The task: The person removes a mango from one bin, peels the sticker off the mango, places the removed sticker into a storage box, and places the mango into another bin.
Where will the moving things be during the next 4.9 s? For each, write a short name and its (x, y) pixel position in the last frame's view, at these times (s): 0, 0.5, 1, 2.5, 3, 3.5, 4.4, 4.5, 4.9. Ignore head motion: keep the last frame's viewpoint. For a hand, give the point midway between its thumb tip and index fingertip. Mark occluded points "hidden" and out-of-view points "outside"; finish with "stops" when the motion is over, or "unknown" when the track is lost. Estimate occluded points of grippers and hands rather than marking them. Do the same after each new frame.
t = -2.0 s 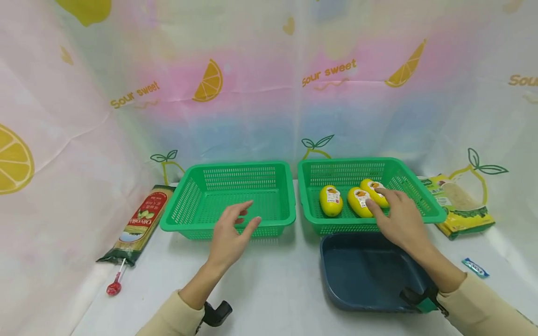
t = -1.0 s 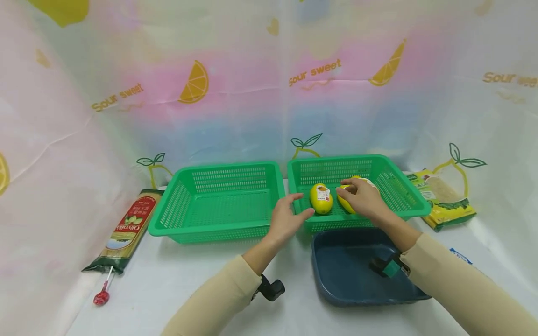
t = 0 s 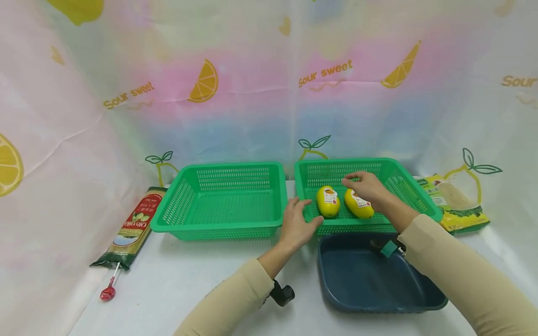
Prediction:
right hand: (340, 179) (334, 169) (326, 176) (322, 194) stops

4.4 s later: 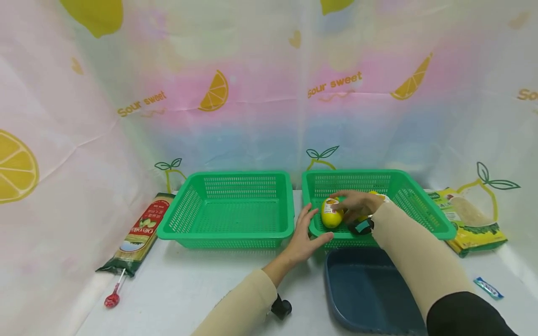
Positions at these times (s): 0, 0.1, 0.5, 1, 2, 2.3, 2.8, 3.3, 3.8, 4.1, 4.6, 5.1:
yellow mango: (331, 213) (331, 213) (332, 212) (341, 207) (340, 208) (340, 215) (333, 226) (324, 245) (313, 264) (306, 272) (292, 284) (284, 289)
white fruit sticker: (331, 206) (330, 206) (331, 204) (340, 199) (341, 200) (340, 206) (334, 217) (325, 236) (313, 254) (306, 263) (292, 276) (282, 281)
left hand: (321, 219) (321, 219) (320, 219) (321, 219) (320, 219) (320, 219) (313, 220) (295, 251) (283, 267) (275, 271) (265, 272) (265, 271)
right hand: (326, 203) (325, 204) (325, 203) (335, 197) (337, 196) (336, 201) (330, 213) (320, 230) (307, 248) (299, 255) (284, 271) (274, 277)

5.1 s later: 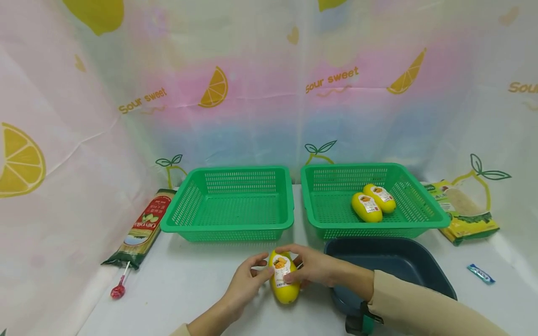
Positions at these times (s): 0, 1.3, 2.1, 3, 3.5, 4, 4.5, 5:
left hand: (266, 262) (276, 263) stops
right hand: (275, 267) (277, 266) (277, 263) (280, 263) stops

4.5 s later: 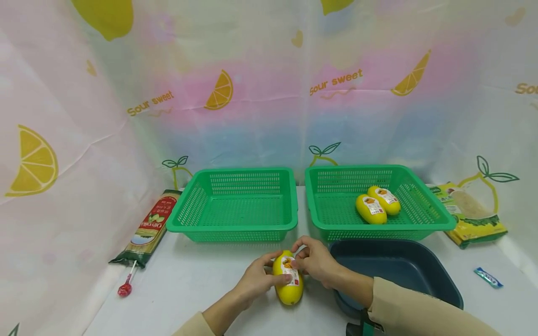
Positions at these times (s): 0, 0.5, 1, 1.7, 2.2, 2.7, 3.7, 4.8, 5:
white fruit sticker: (290, 271) (288, 270) (288, 270) (290, 271) (289, 272) (289, 271) (333, 250) (348, 262) (348, 263)
right hand: (288, 260) (287, 261) (286, 266) (287, 267) (288, 270) (288, 268) (329, 243) (350, 257) (349, 259)

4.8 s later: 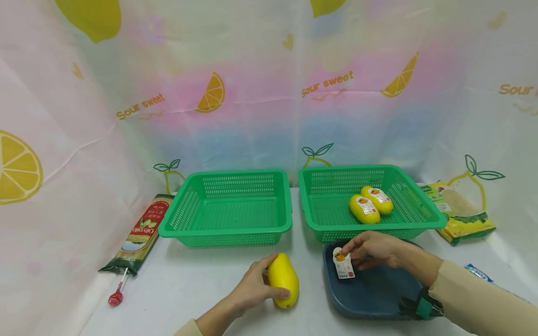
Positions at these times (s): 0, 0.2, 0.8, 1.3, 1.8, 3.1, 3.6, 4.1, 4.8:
left hand: (279, 274) (279, 274) (279, 274) (279, 275) (279, 275) (284, 273) (285, 271) (276, 269) (239, 252)
right hand: (344, 258) (344, 260) (345, 264) (345, 267) (343, 268) (328, 255) (303, 258) (286, 268) (278, 275)

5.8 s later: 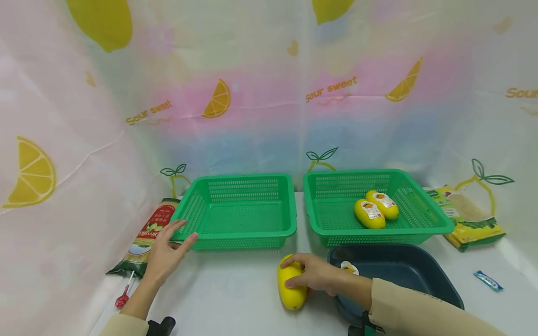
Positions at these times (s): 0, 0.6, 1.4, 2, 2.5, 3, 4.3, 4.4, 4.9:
yellow mango: (292, 283) (292, 283) (291, 283) (291, 282) (284, 259) (265, 229) (245, 180) (243, 177) (228, 176)
left hand: (186, 228) (185, 224) (183, 225) (185, 226) (189, 240) (190, 243) (188, 235) unknown
right hand: (280, 279) (279, 279) (279, 279) (279, 279) (274, 251) (255, 221) (234, 169) (232, 167) (219, 167)

